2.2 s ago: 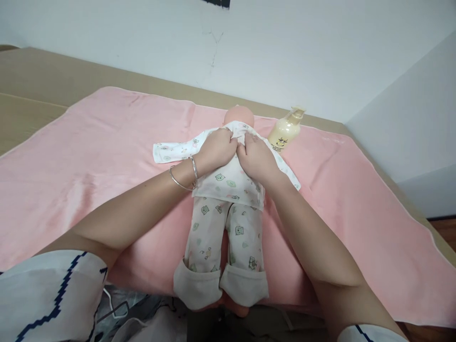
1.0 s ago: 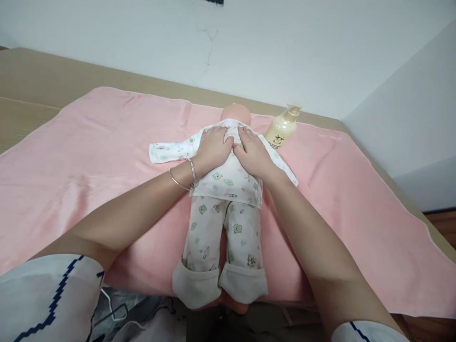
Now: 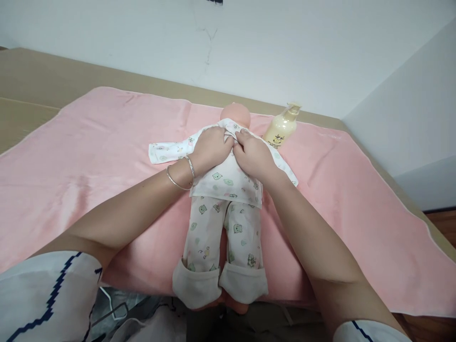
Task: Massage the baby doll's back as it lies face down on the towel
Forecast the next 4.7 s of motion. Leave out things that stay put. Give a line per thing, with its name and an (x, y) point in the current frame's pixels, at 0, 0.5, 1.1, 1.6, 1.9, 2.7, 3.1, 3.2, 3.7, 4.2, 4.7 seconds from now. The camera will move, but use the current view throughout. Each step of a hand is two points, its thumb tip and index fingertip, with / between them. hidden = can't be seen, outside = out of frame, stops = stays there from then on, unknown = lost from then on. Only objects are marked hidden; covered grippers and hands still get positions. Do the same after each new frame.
left hand: (227, 137)/(226, 143) (232, 139)/(229, 146) (232, 137)/(233, 136) (231, 138)/(231, 135) (231, 146)/(231, 151) (229, 136)/(228, 141) (229, 136)/(229, 134) stops
right hand: (236, 141)/(232, 138) (239, 139)/(236, 135) (238, 139)/(237, 126) (238, 139)/(237, 126) (238, 140)/(237, 126) (240, 140)/(235, 136) (235, 144)/(237, 134) (235, 146)/(233, 141) (233, 137)/(231, 127) (231, 137)/(229, 133) (233, 137)/(230, 126)

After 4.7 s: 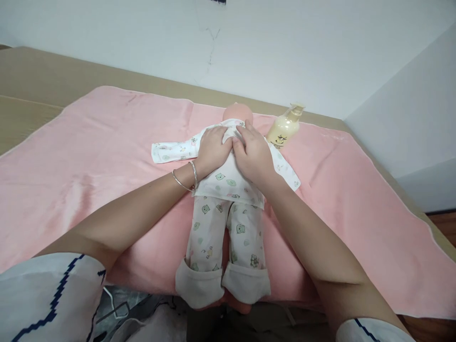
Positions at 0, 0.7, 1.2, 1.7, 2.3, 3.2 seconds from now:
left hand: (230, 136)/(233, 133) (230, 137)/(233, 137) (229, 137)/(232, 140) (231, 137)/(233, 135) (268, 93)/(275, 106) (242, 81)/(256, 87)
right hand: (236, 137)/(233, 127) (272, 115)/(269, 92) (280, 114)/(286, 102) (274, 125)/(288, 99) (291, 110)/(288, 105) (292, 115)/(288, 102)

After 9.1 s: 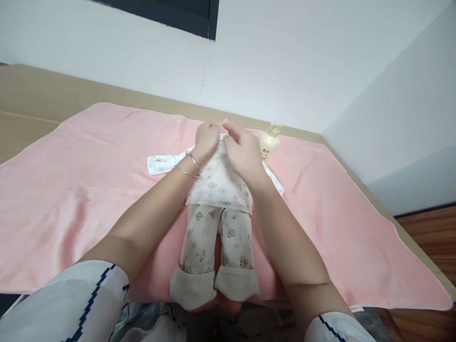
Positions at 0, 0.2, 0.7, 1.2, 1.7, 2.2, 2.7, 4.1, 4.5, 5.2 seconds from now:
left hand: (215, 126)/(217, 129) (217, 137)/(220, 137) (213, 143)/(217, 143) (213, 146)/(219, 144) (214, 145)/(220, 144) (212, 145)/(219, 144) (213, 145)/(219, 144) (219, 150)/(222, 155) stops
right hand: (228, 138)/(218, 126) (229, 144)/(217, 135) (223, 149)/(213, 140) (221, 156)/(229, 142) (226, 151)/(233, 138) (219, 160)/(217, 145) (216, 164)/(218, 147) (227, 152)/(229, 142) (227, 157)/(228, 156) (231, 156)/(230, 158)

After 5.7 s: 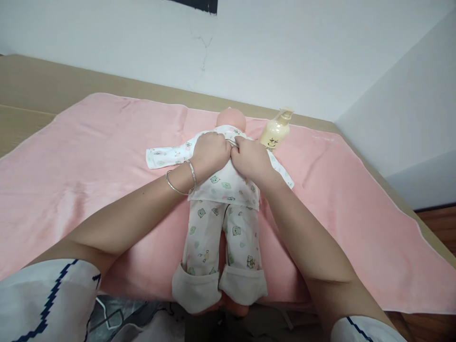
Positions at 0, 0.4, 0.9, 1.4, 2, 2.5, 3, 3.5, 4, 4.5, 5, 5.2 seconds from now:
left hand: (224, 142)/(223, 150) (225, 143)/(226, 147) (225, 141)/(226, 145) (226, 141)/(228, 143) (224, 141)/(222, 145) (224, 142)/(228, 144) (226, 143)/(231, 148) (225, 142)/(230, 144) (225, 141)/(231, 139) (224, 143)/(226, 150) (225, 142)/(229, 141) (224, 141)/(226, 143)
right hand: (237, 146)/(234, 150) (237, 141)/(234, 136) (234, 146)/(229, 145) (232, 145)/(231, 133) (233, 144)/(230, 133) (234, 146)/(234, 148) (235, 141)/(233, 143) (234, 144)/(236, 147) (233, 143)/(231, 131) (234, 143)/(229, 139) (234, 144)/(231, 132) (233, 145)/(231, 144)

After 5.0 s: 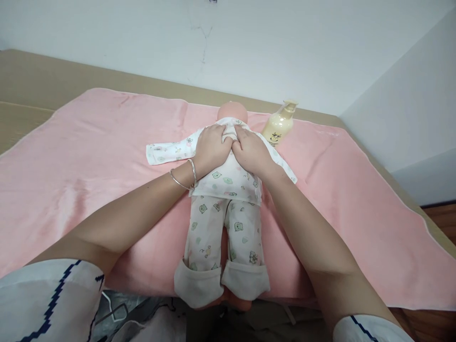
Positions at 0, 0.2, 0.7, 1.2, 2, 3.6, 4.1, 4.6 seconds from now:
left hand: (226, 137)/(231, 136) (226, 135)/(228, 138) (227, 137)/(229, 142) (227, 137)/(228, 145) (226, 135)/(228, 129) (225, 134)/(228, 140) (237, 125)/(244, 114) (285, 69)/(293, 95)
right hand: (235, 139)/(232, 127) (235, 140)/(233, 139) (235, 134)/(231, 127) (235, 136)/(235, 136) (243, 128)/(243, 109) (242, 128)/(240, 107) (295, 84)/(291, 69) (276, 103)/(278, 91)

